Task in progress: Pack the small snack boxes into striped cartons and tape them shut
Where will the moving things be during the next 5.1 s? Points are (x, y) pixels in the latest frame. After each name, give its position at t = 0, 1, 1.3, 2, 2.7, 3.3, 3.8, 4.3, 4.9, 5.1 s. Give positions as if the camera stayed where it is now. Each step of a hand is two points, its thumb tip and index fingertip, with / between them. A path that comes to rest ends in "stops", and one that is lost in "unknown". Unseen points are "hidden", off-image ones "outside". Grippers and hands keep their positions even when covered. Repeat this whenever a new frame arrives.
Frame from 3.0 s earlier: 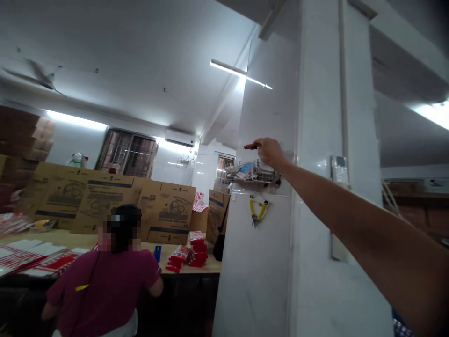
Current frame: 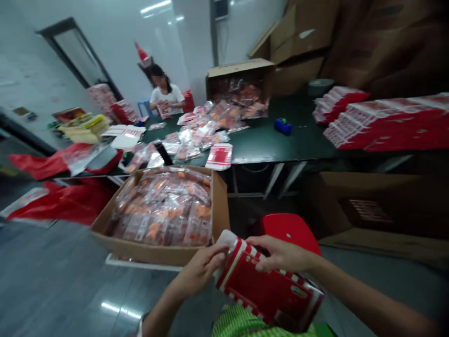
red and white striped carton: (270, 284) (283, 174) (283, 154) (288, 138) (284, 135) (284, 135) (284, 135) (284, 135) (283, 145) (284, 143)
clear plastic snack pack: hidden (233, 161) (239, 149) (246, 134) (263, 136) (263, 131) (263, 130) (247, 133) (258, 138) (256, 136)
left hand: (232, 257)/(237, 256) (227, 150)/(225, 154) unknown
right hand: (256, 270)/(243, 257) (292, 153)/(282, 158) (289, 137)/(282, 144) (297, 137)/(292, 136) (264, 132)/(263, 135) (271, 128)/(268, 132) (273, 128)/(270, 131) (300, 136)/(301, 141) (297, 139)/(299, 142) (297, 137)/(299, 139)

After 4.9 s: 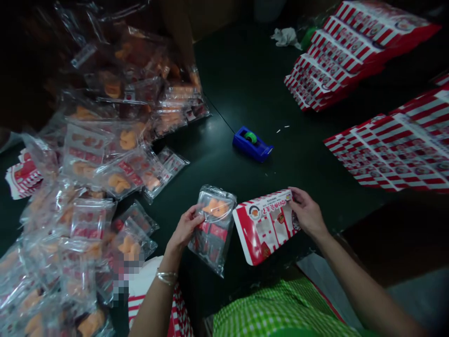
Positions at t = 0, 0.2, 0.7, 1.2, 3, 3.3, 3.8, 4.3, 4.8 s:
red and white striped carton: (268, 226) (272, 229) (260, 226) hidden (292, 253) (300, 266) (303, 322) outside outside
clear plastic snack pack: (212, 229) (209, 241) (213, 272) (214, 289) (278, 207) hidden hidden hidden hidden
left hand: (203, 215)/(202, 205) (200, 226)/(198, 214) (211, 256)/(213, 228) (228, 258)/(233, 249) (282, 275)/(254, 238) (270, 261)/(223, 219) (232, 266)/(227, 271) (253, 271)/(245, 281) (255, 271)/(264, 276)
right hand: (287, 198)/(287, 188) (288, 197)/(286, 186) (279, 196)/(278, 181) unknown

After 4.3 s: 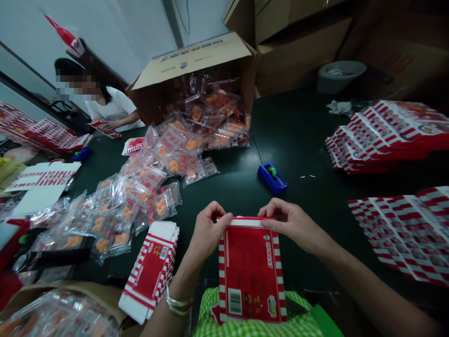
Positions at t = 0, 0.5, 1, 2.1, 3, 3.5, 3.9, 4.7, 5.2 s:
red and white striped carton: (250, 270) (252, 266) (254, 279) (259, 262) (238, 198) stops
left hand: (229, 213)/(224, 220) (229, 207)/(233, 218) (227, 237)/(237, 229) (244, 246)/(240, 247) (229, 206)/(233, 206) stops
right hand: (261, 221)/(268, 220) (276, 218)/(266, 216) (281, 240)/(270, 233) (294, 252)/(280, 236) (235, 198)/(240, 189) (235, 202)/(239, 192) (293, 181)/(294, 181) (284, 179)/(287, 184) (279, 189)/(281, 191)

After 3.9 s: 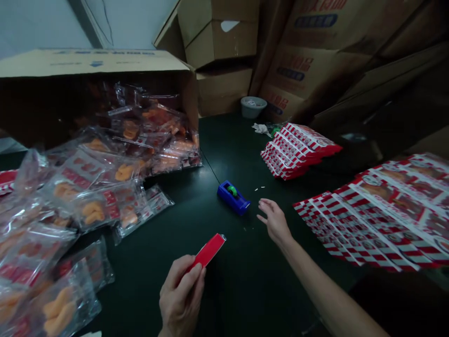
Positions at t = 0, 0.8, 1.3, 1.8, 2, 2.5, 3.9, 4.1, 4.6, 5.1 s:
red and white striped carton: (207, 255) (206, 254) (205, 255) (205, 255) (207, 255) (204, 260) (203, 262) (205, 266) (200, 264) outside
piece of clear tape: hidden hidden (243, 204) (243, 221) (245, 232) (203, 274) (206, 267) hidden hidden hidden
left hand: (199, 273)/(203, 264) (198, 271)/(201, 264) (198, 271)/(201, 265) (198, 268)/(201, 264) (199, 267)/(201, 265) (200, 268)/(198, 267) (207, 261)/(196, 259) (210, 268)/(200, 262) (190, 285)/(185, 259) (194, 320)/(179, 267)
right hand: (256, 201)/(255, 200) (246, 199)/(250, 204) (244, 212)/(246, 214) (242, 212)/(241, 216) (241, 227)/(247, 235) (203, 270)/(209, 281) (201, 261)/(210, 271) (220, 248)/(223, 246) (213, 264)/(200, 231) (236, 297)/(220, 244)

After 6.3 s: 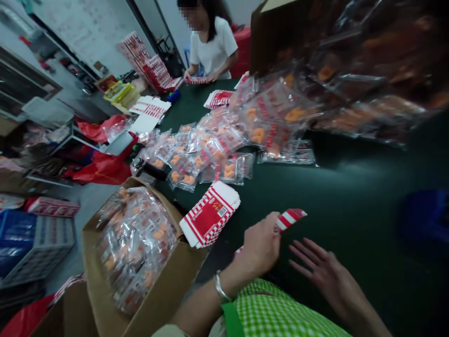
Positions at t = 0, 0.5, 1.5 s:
red and white striped carton: (281, 225) (309, 248) outside
left hand: (279, 236)/(282, 217) (294, 227)/(292, 217) outside
right hand: (316, 243)/(299, 234) (346, 243)/(335, 236) unknown

